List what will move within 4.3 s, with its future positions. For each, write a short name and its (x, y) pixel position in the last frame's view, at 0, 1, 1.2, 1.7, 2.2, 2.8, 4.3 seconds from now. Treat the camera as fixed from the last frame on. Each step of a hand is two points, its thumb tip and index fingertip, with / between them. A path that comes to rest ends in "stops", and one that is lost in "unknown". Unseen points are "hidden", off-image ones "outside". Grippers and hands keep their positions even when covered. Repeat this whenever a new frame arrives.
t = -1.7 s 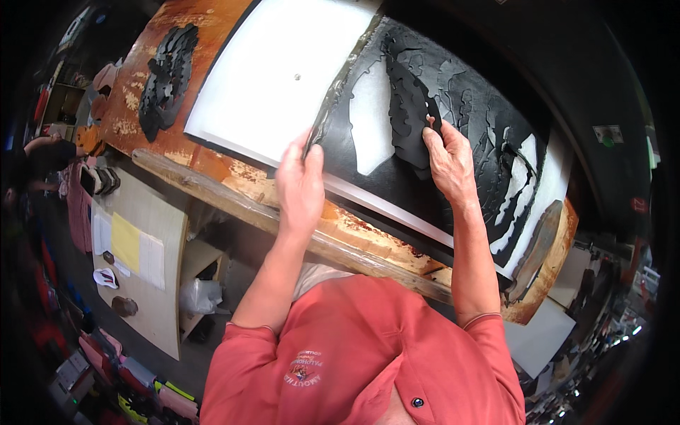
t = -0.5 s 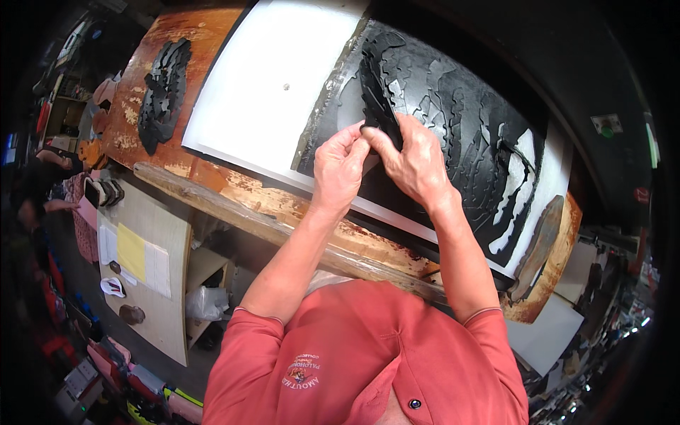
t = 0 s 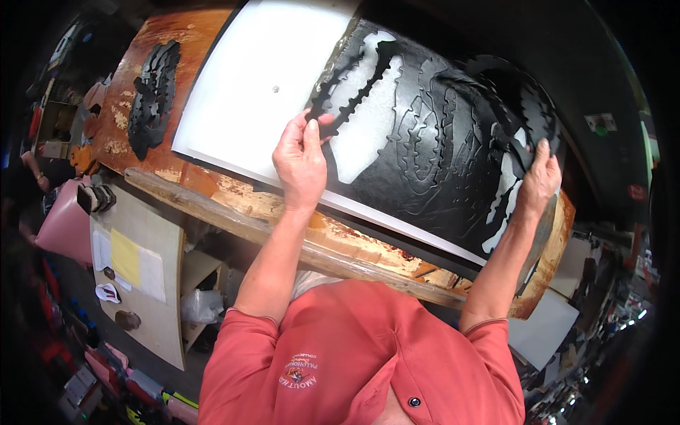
bunch of black cut rubber pieces: (526, 106) (417, 123) (426, 123) (448, 127) (445, 124) (444, 115) (472, 146)
notched black rubber scrap strip: hidden hidden hidden hidden hidden (423, 117) (399, 156)
left hand: (313, 123)/(317, 109) (394, 142)/(399, 142) (399, 144)/(408, 142) (445, 184)/(429, 149) (435, 175)/(428, 154) (423, 157)/(423, 168) (454, 187)/(445, 174)
right hand: (544, 137)/(530, 140) (411, 169)/(419, 162) (415, 164)/(419, 159) (451, 160)/(438, 159) (447, 159)/(436, 175) (426, 165)/(433, 164) (463, 195)/(475, 191)

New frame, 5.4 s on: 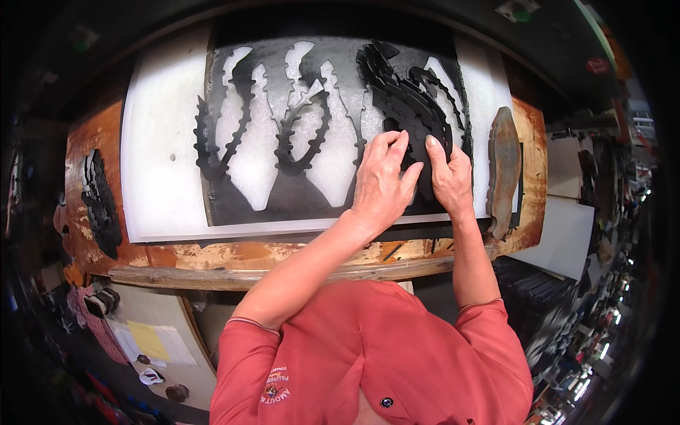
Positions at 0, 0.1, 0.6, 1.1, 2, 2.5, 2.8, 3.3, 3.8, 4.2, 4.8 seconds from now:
bunch of black cut rubber pieces: (407, 109) (407, 110) (407, 116) (405, 117) (400, 104) (481, 118) (614, 204) (466, 128) (536, 168) (490, 227) (199, 219)
left hand: (415, 164)/(404, 133) (417, 166)/(405, 135) (424, 171)/(400, 135) (405, 146)/(398, 147) (384, 149)/(385, 150) (330, 139)/(345, 151) (342, 140)/(354, 150) (333, 185)/(332, 161) (386, 220)/(388, 197) (412, 288)/(434, 259) (219, 236)/(227, 199)
right hand: (426, 140)/(421, 146) (425, 144)/(423, 145) (424, 142)/(408, 143) (418, 143)/(409, 156) (393, 145)/(395, 138) (491, 134)/(481, 130) (616, 208)/(616, 191) (471, 160)/(468, 159) (550, 193)/(530, 183) (516, 287)/(494, 267) (230, 255)/(199, 229)

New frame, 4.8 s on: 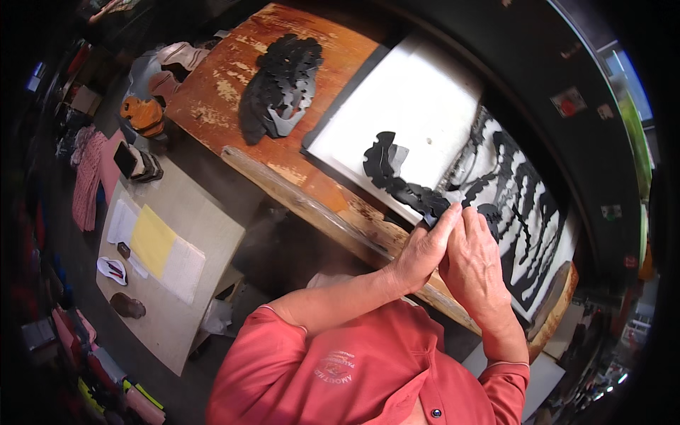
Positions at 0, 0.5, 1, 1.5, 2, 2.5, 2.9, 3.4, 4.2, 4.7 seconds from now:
bunch of black cut rubber pieces: (430, 202) (371, 26) (276, 95) (274, 91) (281, 89) stops
large black rubber sheet: (510, 202) (510, 202) (510, 202) (510, 202) (510, 202) (510, 202) (505, 219) (491, 207) (451, 206) (443, 224)
sole-shaped metal cutting die: (563, 291) (563, 291) (563, 291) (563, 291) (563, 291) (553, 288) (554, 284) (554, 282) (554, 279) (554, 267)
left hand: (463, 229)/(461, 208) (366, 30)/(389, 13) (279, 90)/(290, 96) (247, 94)/(263, 93) (366, 187)/(370, 152) (444, 253)/(465, 236) (466, 264)/(484, 254) (474, 256)/(468, 251) (380, 311)/(373, 308) (389, 185)/(386, 164)
right hand: (451, 246)/(452, 212) (401, 153)/(409, 97) (363, 163)/(362, 156) (303, 88)/(307, 71) (501, 212)/(501, 203) (528, 301)/(548, 301) (538, 293)/(551, 293) (539, 291)/(551, 292) (542, 283)/(554, 286) (535, 293)/(564, 271)

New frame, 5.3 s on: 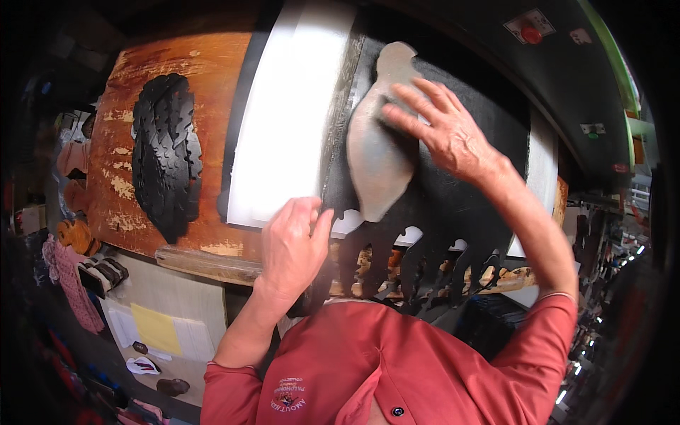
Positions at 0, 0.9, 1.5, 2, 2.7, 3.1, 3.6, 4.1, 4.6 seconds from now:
sole-shaped metal cutting die: (382, 133) (385, 107) (376, 166) (376, 166) (376, 166) (376, 166) (382, 104) (421, 109) (469, 109)
worn wooden sliding press table: (345, 266) (345, 266) (396, 270) (408, 262) (382, 247) (361, 242) (347, 256) stops
left hand: (325, 213)/(315, 199) (333, 180)/(336, 159) (339, 253)/(335, 257) (340, 240)/(331, 244) (356, 253)/(345, 253) (363, 265)/(351, 266) (344, 194)/(346, 172) (392, 184)/(390, 159) (372, 173)/(358, 179)
right hand: (426, 135)/(387, 116) (359, 166)/(388, 120) (525, 215)/(522, 203) (551, 242)/(541, 240) (492, 239)/(489, 243) (505, 221)/(502, 215) (355, 149)/(393, 105) (417, 144)/(421, 107) (488, 136)/(463, 100)

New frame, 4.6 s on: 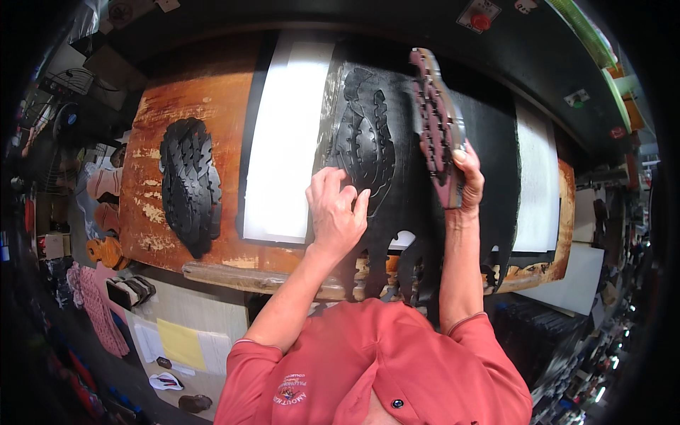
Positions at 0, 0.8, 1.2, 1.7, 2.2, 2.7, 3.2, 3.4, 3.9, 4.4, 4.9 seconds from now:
sole-shaped metal cutting die: (439, 127) (424, 134) (421, 152) (396, 184) (396, 184) (396, 184) (396, 184) (396, 184) (412, 228) (450, 271) (483, 279)
worn wooden sliding press table: (356, 266) (356, 266) (369, 262) (391, 252) (443, 252) (446, 235) (452, 268) (426, 289) (374, 339) stops
left hand: (364, 194)/(352, 201) (360, 189)/(340, 156) (349, 252)/(345, 248) (354, 252)/(344, 261) (347, 246)/(345, 245) (353, 221)/(346, 211) (369, 270)/(360, 264) (370, 306)/(364, 302) (375, 293)/(382, 277) (409, 295)/(413, 271) (407, 296)/(416, 271)
right hand: (460, 151)/(442, 116) (411, 189)/(426, 147) (406, 195)/(435, 158) (589, 203)/(582, 197) (513, 244)/(509, 247) (494, 234)/(492, 237) (498, 254)/(501, 253) (460, 270)/(478, 255) (390, 283)/(421, 245) (450, 300)/(459, 246) (452, 291)/(485, 257)

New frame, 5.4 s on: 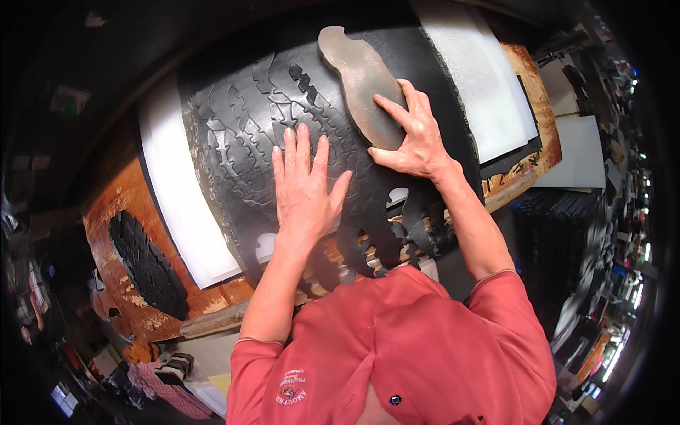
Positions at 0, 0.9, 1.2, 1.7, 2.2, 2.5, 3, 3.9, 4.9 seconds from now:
sole-shaped metal cutting die: (363, 87) (509, 181) (509, 181) (509, 181) (509, 181) (509, 181) (402, 15) outside outside
worn wooden sliding press table: (345, 250) (385, 228) (394, 196) (412, 164) (396, 174) (373, 190) (364, 210) stops
left hand: (342, 175)/(322, 138) (344, 242)/(343, 242) (328, 229)/(322, 233) (309, 186)/(294, 198) (323, 190)/(310, 197) (333, 202)/(323, 209) (337, 204)/(334, 210) (398, 114)/(385, 72) (387, 56)/(398, 26)
right hand: (378, 149)/(376, 98) (457, 108)/(459, 94) (552, 70)/(543, 71) (488, 128)/(487, 135) (484, 127)/(483, 131) (485, 133)/(485, 137) (375, 105)/(387, 55) (416, 53)/(395, 29) (412, 82)/(417, 42)

